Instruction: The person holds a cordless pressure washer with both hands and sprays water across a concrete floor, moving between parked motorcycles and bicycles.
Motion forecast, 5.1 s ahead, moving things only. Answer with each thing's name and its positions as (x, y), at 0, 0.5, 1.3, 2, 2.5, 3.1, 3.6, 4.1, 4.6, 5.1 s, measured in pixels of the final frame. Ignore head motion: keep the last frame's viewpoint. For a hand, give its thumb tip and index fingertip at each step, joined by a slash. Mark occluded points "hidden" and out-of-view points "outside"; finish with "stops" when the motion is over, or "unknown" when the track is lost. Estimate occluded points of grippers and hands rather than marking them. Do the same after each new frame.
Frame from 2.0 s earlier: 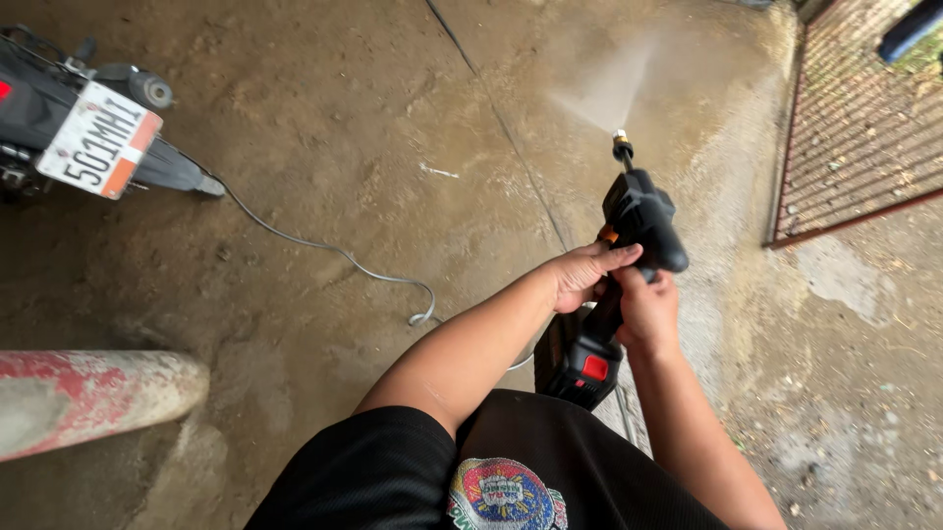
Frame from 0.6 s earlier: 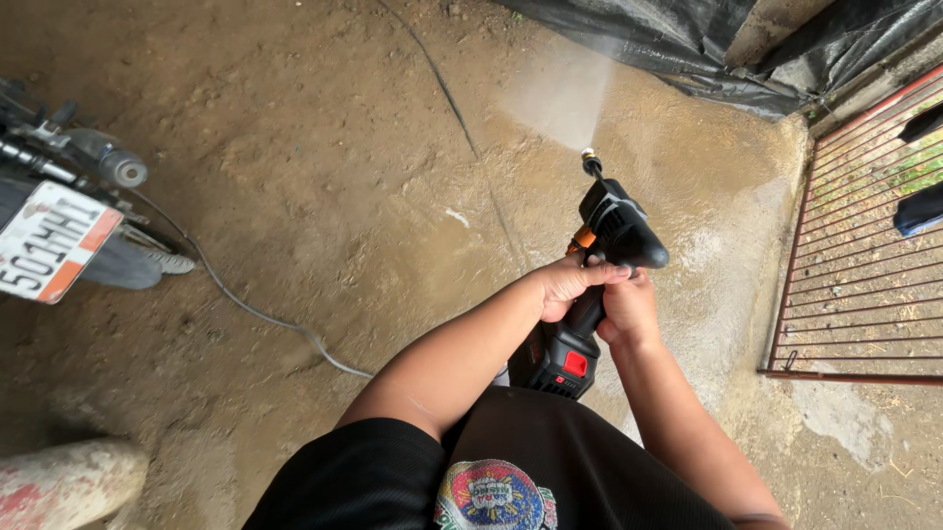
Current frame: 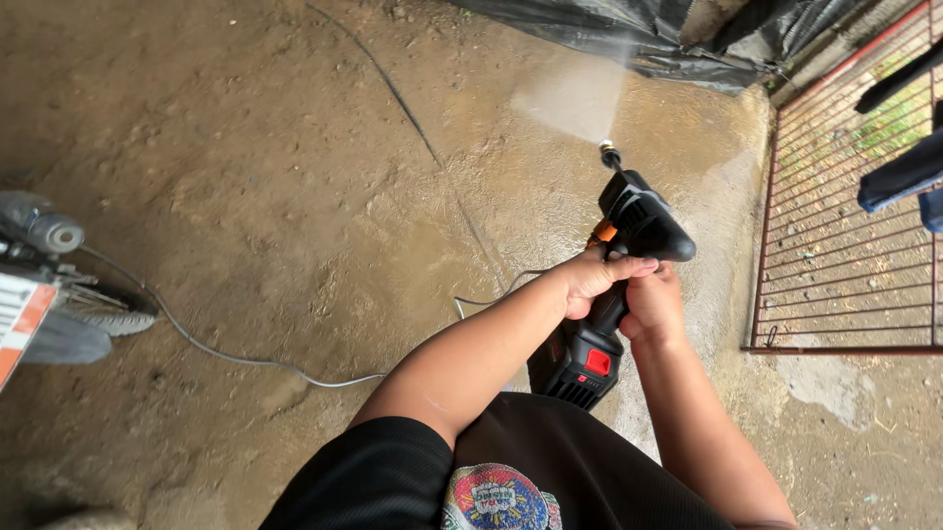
black cordless pressure washer: (634, 243) (606, 252) (590, 231) (526, 189) (540, 206) (600, 240) (592, 220) (521, 196) (445, 195) (445, 212)
left hand: (652, 263)/(650, 255) (617, 274)/(620, 265) (604, 257)/(611, 253) (537, 209)/(548, 203) (550, 231)/(563, 221) (609, 266)/(608, 258) (600, 249)/(600, 231) (534, 225)/(545, 209) (456, 220)/(472, 208) (448, 239)/(473, 233)
right hand: (618, 252)/(620, 247) (594, 265)/(594, 256) (581, 246)/(576, 243) (513, 206)/(513, 196) (533, 221)/(528, 211) (588, 252)/(586, 246) (576, 233)/(571, 229) (513, 211)/(510, 207) (438, 212)/(433, 202) (441, 233)/(436, 227)

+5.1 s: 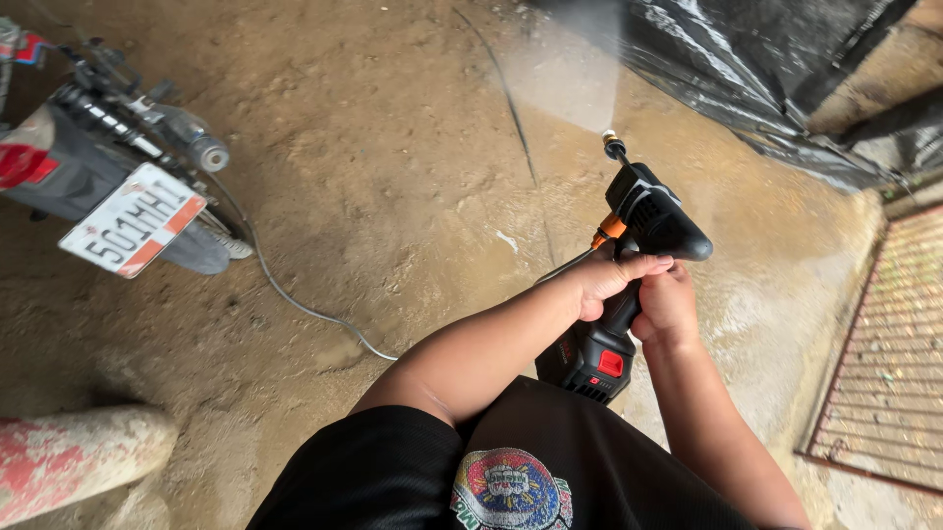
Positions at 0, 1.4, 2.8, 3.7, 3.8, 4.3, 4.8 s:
black cordless pressure washer: (650, 236) (582, 246) (493, 264) (671, 274) (681, 278) (672, 300) (536, 346)
left hand: (665, 261)/(664, 261) (598, 269)/(599, 260) (519, 278)/(518, 267) (702, 298)/(694, 293) (714, 302)/(703, 297) (705, 325)/(695, 315) (565, 371)/(564, 347)
right hand: (636, 253)/(629, 246) (568, 265)/(566, 256) (487, 284)/(489, 271) (665, 290)/(657, 284) (677, 294)/(669, 288) (665, 316)/(659, 308) (530, 365)/(530, 348)

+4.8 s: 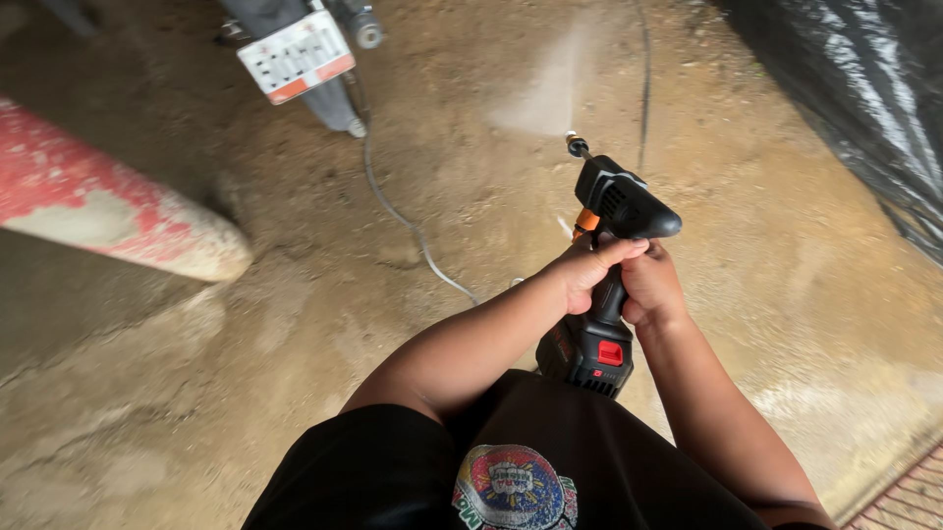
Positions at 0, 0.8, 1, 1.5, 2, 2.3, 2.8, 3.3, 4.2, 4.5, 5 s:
black cordless pressure washer: (619, 222) (474, 271) (470, 281) (484, 292) (520, 317) (485, 330) (368, 359) (276, 392) (277, 391) (381, 371) (562, 350)
left hand: (640, 243)/(640, 242) (491, 293)/(503, 285) (486, 305)/(499, 294) (500, 316)/(515, 305) (542, 343)/(544, 326) (504, 353)/(512, 334) (382, 382)/(402, 362) (284, 413)/(315, 392) (283, 416)/(309, 387) (389, 400)/(410, 373) (576, 379)/(583, 365)
right hand: (607, 234)/(611, 226) (463, 289)/(467, 279) (458, 297)/(465, 288) (471, 309)/(477, 299) (511, 339)/(515, 323) (475, 353)/(480, 338) (356, 382)/(368, 367) (258, 418)/(277, 400) (258, 416)/(279, 395) (365, 392)/(376, 380) (547, 366)/(550, 356)

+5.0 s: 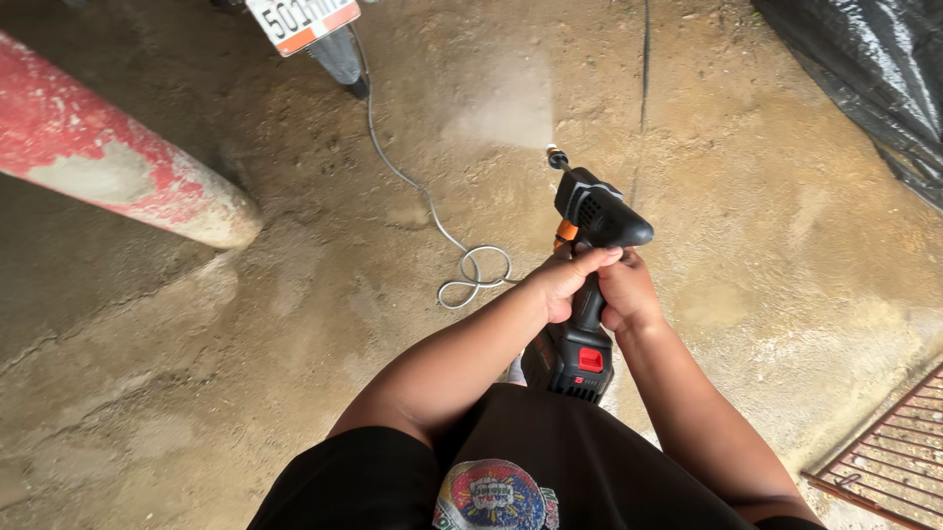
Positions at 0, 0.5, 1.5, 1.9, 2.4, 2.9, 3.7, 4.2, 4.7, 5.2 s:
black cordless pressure washer: (598, 231) (690, 235) (624, 184) (573, 135) (515, 112) (482, 105) (580, 36) outside outside outside
left hand: (615, 250)/(616, 250) (714, 254)/(707, 257) (647, 199)/(644, 199) (589, 147)/(592, 156) (530, 124)/(536, 128) (495, 111)/(502, 113) (598, 43)/(591, 57) outside/(690, 3) outside outside
right hand: (586, 245)/(585, 239) (682, 247)/(677, 242) (615, 199)/(616, 194) (563, 149)/(563, 147) (503, 127)/(506, 131) (471, 119)/(479, 121) (572, 45)/(574, 49) outside outside outside

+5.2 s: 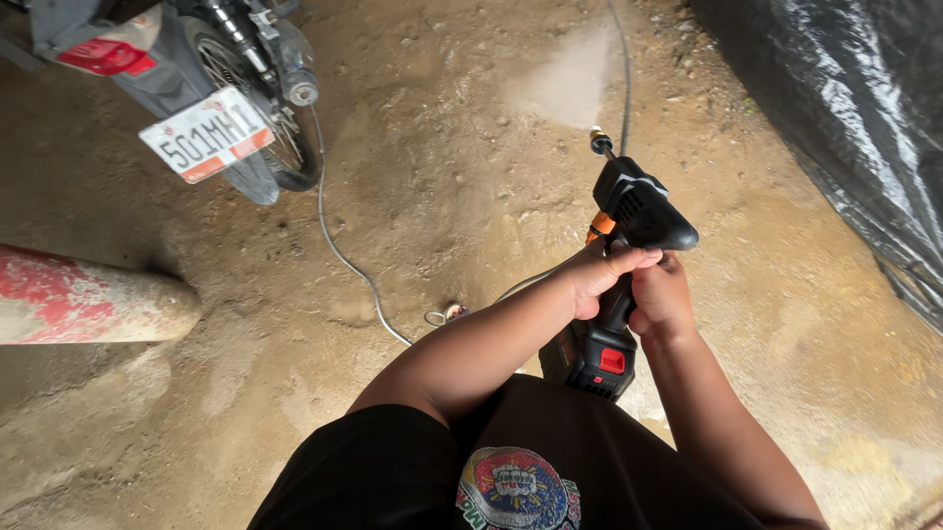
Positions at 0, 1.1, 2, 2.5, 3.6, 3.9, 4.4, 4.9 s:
black cordless pressure washer: (637, 228) (562, 113) (734, 87) (797, 65) (703, 67) (676, 63) (664, 34) (658, 34)
left hand: (653, 254)/(653, 249) (569, 125)/(577, 130) (751, 102)/(740, 114) (816, 87)/(793, 83) (719, 86)/(710, 92) (691, 78)/(681, 85) (676, 53)/(675, 56) (668, 55)/(658, 56)
right hand: (623, 243)/(622, 234) (548, 126)/(550, 126) (720, 98)/(718, 98) (774, 82)/(776, 75) (687, 85)/(682, 84) (662, 81)/(657, 79) (645, 57)/(642, 58) (636, 59)/(641, 52)

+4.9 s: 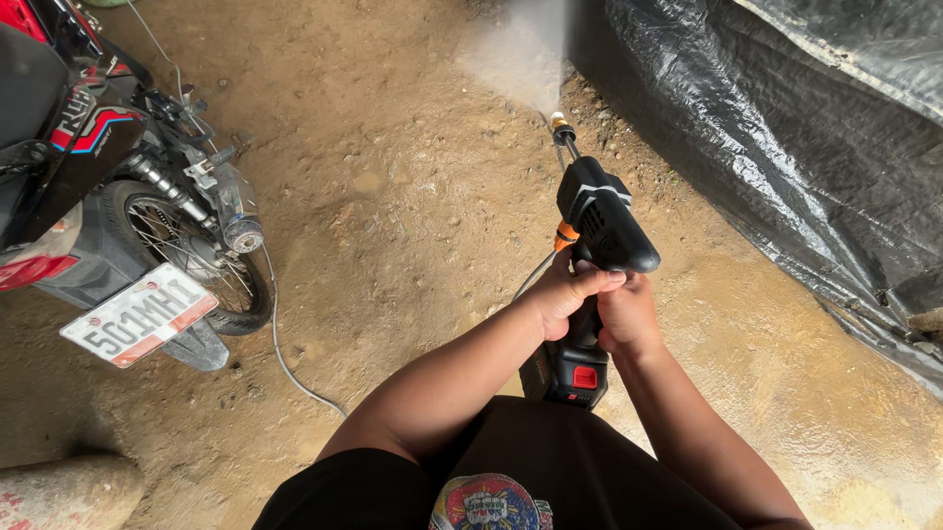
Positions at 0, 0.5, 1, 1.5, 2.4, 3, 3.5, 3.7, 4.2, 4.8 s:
black cordless pressure washer: (601, 240) (588, 251) (609, 276) (708, 336) (651, 249) (608, 257) (658, 331) (698, 377) outside outside
left hand: (617, 275)/(603, 248) (599, 287)/(594, 259) (619, 309)/(617, 288) (714, 371)/(717, 352) (663, 283)/(652, 262) (620, 286)/(605, 269) (669, 363)/(669, 348) (713, 417)/(712, 397) outside outside
right hand: (585, 265)/(588, 252) (572, 274)/(569, 268) (592, 293)/(591, 286) (689, 349)/(690, 339) (631, 267)/(628, 264) (592, 276)/(588, 271) (642, 343)/(636, 341) (677, 387)/(678, 379) outside outside

